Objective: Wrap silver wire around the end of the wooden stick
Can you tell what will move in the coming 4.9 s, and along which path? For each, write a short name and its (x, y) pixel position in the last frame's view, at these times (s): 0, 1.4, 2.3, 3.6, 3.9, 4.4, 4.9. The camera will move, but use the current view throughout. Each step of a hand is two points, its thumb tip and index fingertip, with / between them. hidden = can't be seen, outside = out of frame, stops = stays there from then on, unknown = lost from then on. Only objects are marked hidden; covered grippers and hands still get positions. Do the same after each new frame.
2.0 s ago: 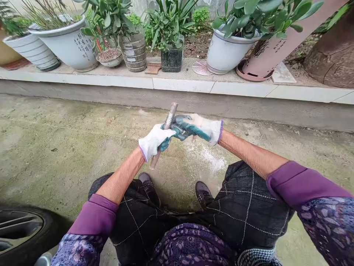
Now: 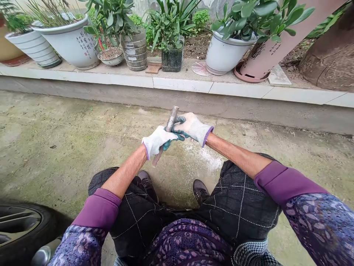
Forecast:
wooden stick with silver wire wrapping: (165, 136) (156, 129) (158, 130) (166, 141) (171, 140) (159, 136) (163, 131)
left hand: (180, 138)/(177, 138) (163, 134)/(161, 134) (157, 132)/(158, 133) (164, 143)/(165, 143) (169, 142)/(170, 143) (157, 138)/(159, 138) (167, 135)/(171, 134)
right hand: (168, 130)/(169, 129) (180, 139)/(180, 141) (172, 138)/(171, 140) (186, 142)/(185, 143) (183, 132)/(181, 135) (177, 143)/(177, 145) unknown

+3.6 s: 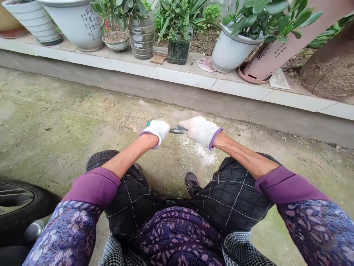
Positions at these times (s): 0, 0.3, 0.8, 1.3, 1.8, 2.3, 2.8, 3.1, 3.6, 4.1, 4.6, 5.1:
wooden stick with silver wire wrapping: (164, 131) (169, 130) (158, 126) (163, 120) (162, 133) (162, 123) (166, 138) (165, 132) (159, 126) (174, 139) (168, 130) (158, 121)
short thin metal rod: hidden hidden hidden hidden hidden hidden hidden hidden (188, 126) (181, 120) hidden hidden
left hand: (162, 133)/(164, 133) (168, 132)/(169, 133) (156, 128)/(158, 128) (167, 124)/(170, 124) (158, 135)/(160, 136) (168, 130)/(168, 131) (163, 139)/(165, 141) (166, 136)/(168, 138) (160, 128)/(162, 129) (171, 142)/(174, 143) (173, 136)/(174, 137) (165, 127)/(168, 125)
right hand: (184, 132)/(183, 134) (182, 123)/(180, 126) (175, 133)/(175, 135) unknown

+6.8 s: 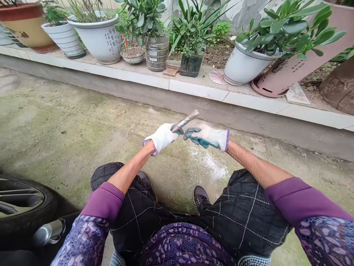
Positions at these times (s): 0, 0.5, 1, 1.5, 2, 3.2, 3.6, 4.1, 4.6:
wooden stick with silver wire wrapping: (175, 129) (170, 136) (173, 137) (173, 143) (177, 140) (171, 134) (173, 143) (169, 139) (170, 135)
left hand: (178, 135)/(181, 134) (167, 139)/(170, 138) (174, 141)/(174, 142) (171, 144)/(174, 146) (187, 142)/(185, 147) (182, 136)/(181, 134) (177, 146)/(178, 145) (170, 140)/(173, 140) (175, 136)/(177, 136)

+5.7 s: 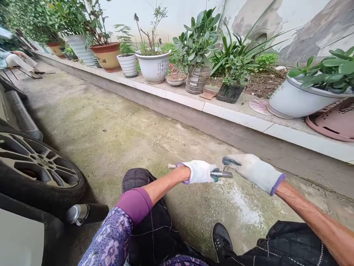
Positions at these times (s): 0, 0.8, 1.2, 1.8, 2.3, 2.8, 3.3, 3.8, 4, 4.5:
wooden stick with silver wire wrapping: (202, 171) (203, 156) (190, 154) (195, 152) (195, 153) (203, 154) (204, 153) (199, 150) (204, 149) (208, 166)
short thin metal rod: (225, 167) hidden hidden hidden hidden (230, 164) (229, 164) (230, 163) (237, 166) hidden
left hand: (217, 179)/(215, 176) (215, 164)/(214, 161) (207, 158)/(205, 154) (211, 149)/(210, 140) (210, 149)/(208, 142) (215, 154)/(215, 145) (216, 153)/(214, 146) (215, 149)/(214, 140) (217, 149)/(219, 141) (220, 173)/(220, 168)
right hand: (230, 163)/(225, 166) (223, 154)/(219, 158) (218, 163)/(215, 167) (224, 161)/(218, 162) (223, 160)/(217, 159) (220, 145)/(219, 144) (221, 146)/(220, 142) (224, 150)/(221, 151) (231, 151)/(224, 153) (235, 161)/(228, 162)

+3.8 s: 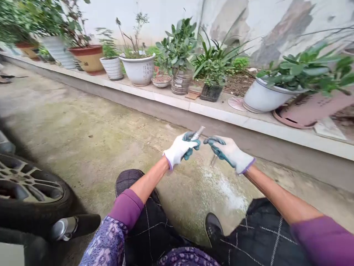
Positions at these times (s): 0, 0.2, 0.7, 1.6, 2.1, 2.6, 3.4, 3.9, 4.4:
wooden stick with silver wire wrapping: (187, 146) (191, 145) (196, 161) (186, 139) (189, 143) (189, 139) (184, 140) (188, 149) (178, 141)
short thin metal rod: (215, 156) (220, 158) hidden hidden (229, 160) hidden hidden hidden (230, 156)
left hand: (200, 144)/(200, 136) (202, 144)/(204, 136) (207, 166)/(207, 162) (193, 140)/(192, 141) (199, 149)/(197, 149) (201, 142)/(199, 143) (201, 141)/(197, 141) (196, 150)/(195, 151) (187, 138)/(187, 139)
right hand: (209, 145)/(206, 146) (215, 145)/(209, 147) (219, 154)/(213, 155) (209, 150)/(205, 154) (220, 145)/(218, 146) (211, 154)/(206, 157) (204, 150)/(200, 151) (220, 146)/(217, 145) (203, 152)/(200, 156)

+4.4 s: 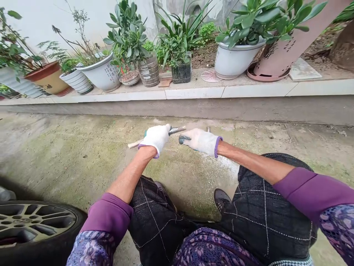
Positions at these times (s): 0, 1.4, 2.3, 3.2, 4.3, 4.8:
short thin metal rod: (208, 135) hidden hidden hidden (193, 142) (196, 144)
left hand: (165, 132)/(166, 131) (172, 130)/(173, 131) (169, 130)/(171, 129) (166, 130)/(167, 131) (172, 136)/(174, 135) (177, 122)/(175, 121)
right hand: (182, 140)/(182, 144) (177, 132)/(175, 136) (182, 143)/(184, 147) (184, 142)/(184, 145) (177, 126)/(181, 131) (185, 134)/(182, 136)

